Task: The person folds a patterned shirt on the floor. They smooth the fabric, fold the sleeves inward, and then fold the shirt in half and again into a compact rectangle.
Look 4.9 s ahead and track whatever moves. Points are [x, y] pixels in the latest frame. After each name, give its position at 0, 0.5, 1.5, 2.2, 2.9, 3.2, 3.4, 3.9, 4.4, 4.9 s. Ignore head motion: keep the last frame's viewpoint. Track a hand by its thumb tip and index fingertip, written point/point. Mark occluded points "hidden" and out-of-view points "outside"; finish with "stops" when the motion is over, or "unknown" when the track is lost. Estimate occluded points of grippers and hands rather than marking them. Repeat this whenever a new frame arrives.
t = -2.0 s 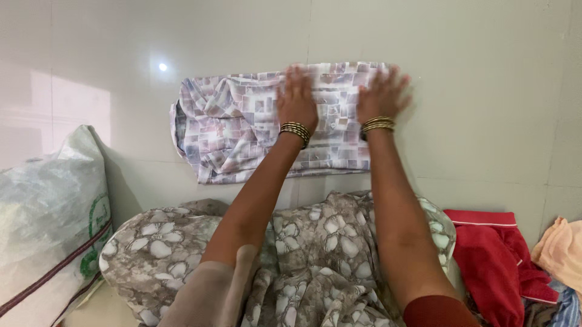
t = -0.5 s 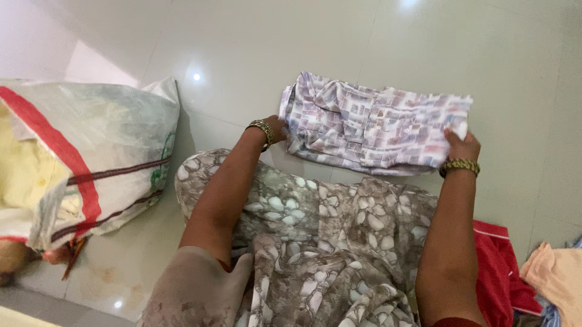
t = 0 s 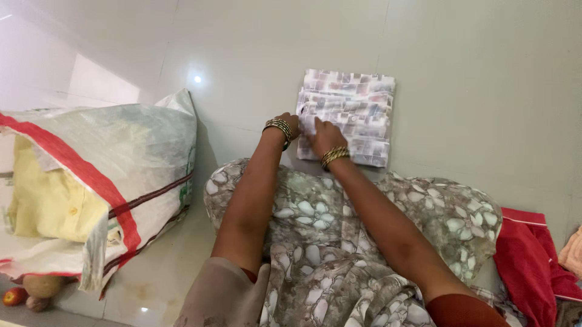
white and purple patterned shirt: [346, 116] [354, 112] [367, 111] [366, 120] [365, 112] stops
left hand: [300, 129]/[294, 122] [313, 132]/[316, 119] [318, 130]/[313, 128] [318, 137]/[313, 130] [356, 128]/[343, 111] [352, 117]/[352, 102] [358, 118]/[346, 100] [361, 96]/[359, 79] [360, 84]/[350, 66] [365, 103]/[359, 84]
right hand: [309, 134]/[319, 114] [337, 162]/[326, 145] [394, 146]/[401, 150] [404, 147]/[411, 139] [375, 129]/[389, 115] [383, 120]/[394, 107] [370, 122]/[381, 108] [362, 95]/[368, 78] [381, 86]/[394, 71] [372, 104]/[378, 88]

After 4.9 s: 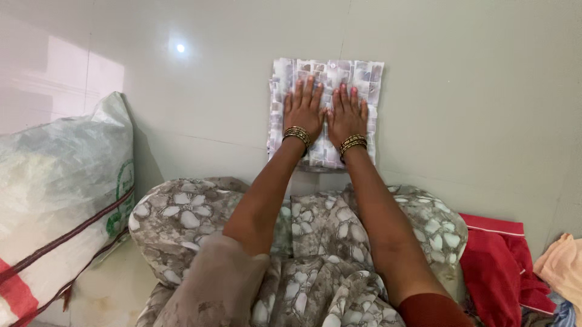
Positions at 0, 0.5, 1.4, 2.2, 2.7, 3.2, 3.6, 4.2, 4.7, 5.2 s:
left hand: [325, 106]/[319, 81] [305, 116]/[292, 92] [333, 135]/[326, 108] [326, 135]/[320, 109] [327, 134]/[321, 109] [326, 129]/[320, 105] [312, 120]/[302, 95] [333, 96]/[322, 69] [314, 97]/[304, 69] [293, 132]/[273, 109]
right hand: [334, 105]/[344, 85] [362, 123]/[374, 104] [341, 135]/[352, 118] [324, 104]/[343, 79] [336, 72]/[354, 53] [320, 128]/[334, 108] [333, 130]/[345, 110] [332, 130]/[341, 109] [334, 131]/[343, 112] [343, 141]/[364, 126]

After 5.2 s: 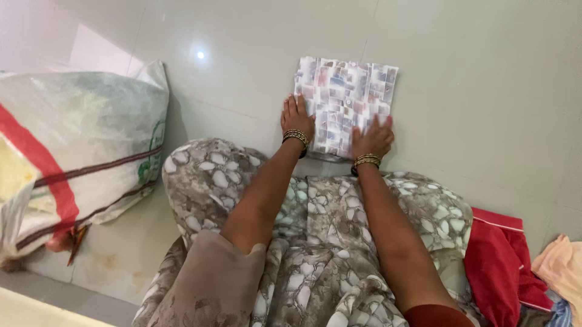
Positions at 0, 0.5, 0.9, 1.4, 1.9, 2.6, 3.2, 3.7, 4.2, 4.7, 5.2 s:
white and purple patterned shirt: [344, 108] [340, 108] [345, 106] [355, 98] [346, 83] [343, 111] [343, 105] [347, 100] [353, 92] [353, 72] [353, 72]
left hand: [313, 116]/[298, 93] [305, 122]/[293, 116] [310, 100]/[295, 84] [301, 79]/[302, 68] [326, 128]/[331, 114] [338, 119]/[337, 120] [346, 115]/[344, 113] [366, 113]/[362, 95] [354, 82]/[352, 75] [336, 109]/[333, 92] [326, 83]/[307, 58]
right hand: [357, 129]/[377, 118] [361, 126]/[376, 131] [377, 124]/[380, 113] [421, 119]/[412, 113] [348, 139]/[349, 125] [367, 114]/[367, 105] [395, 99]/[397, 91] [382, 99]/[391, 89] [399, 91]/[404, 84] [352, 114]/[360, 98] [370, 87]/[395, 73]

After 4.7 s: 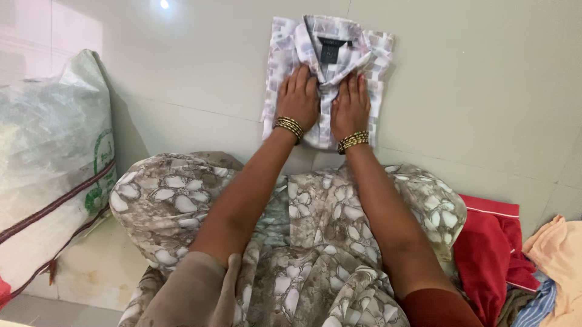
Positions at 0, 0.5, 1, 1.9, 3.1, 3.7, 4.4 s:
white and purple patterned shirt: [327, 84] [327, 84] [327, 84] [327, 84] [309, 123] [268, 131] outside
left hand: [316, 98]/[312, 77] [302, 68]/[276, 34] [321, 94]/[308, 66] [301, 74]/[271, 42] [294, 108]/[274, 86] [297, 99]/[278, 67] outside
right hand: [336, 102]/[345, 82] [357, 69]/[387, 48] [332, 96]/[347, 76] [367, 73]/[395, 53] [362, 109]/[383, 98] [334, 97]/[340, 81] [20, 175]/outside

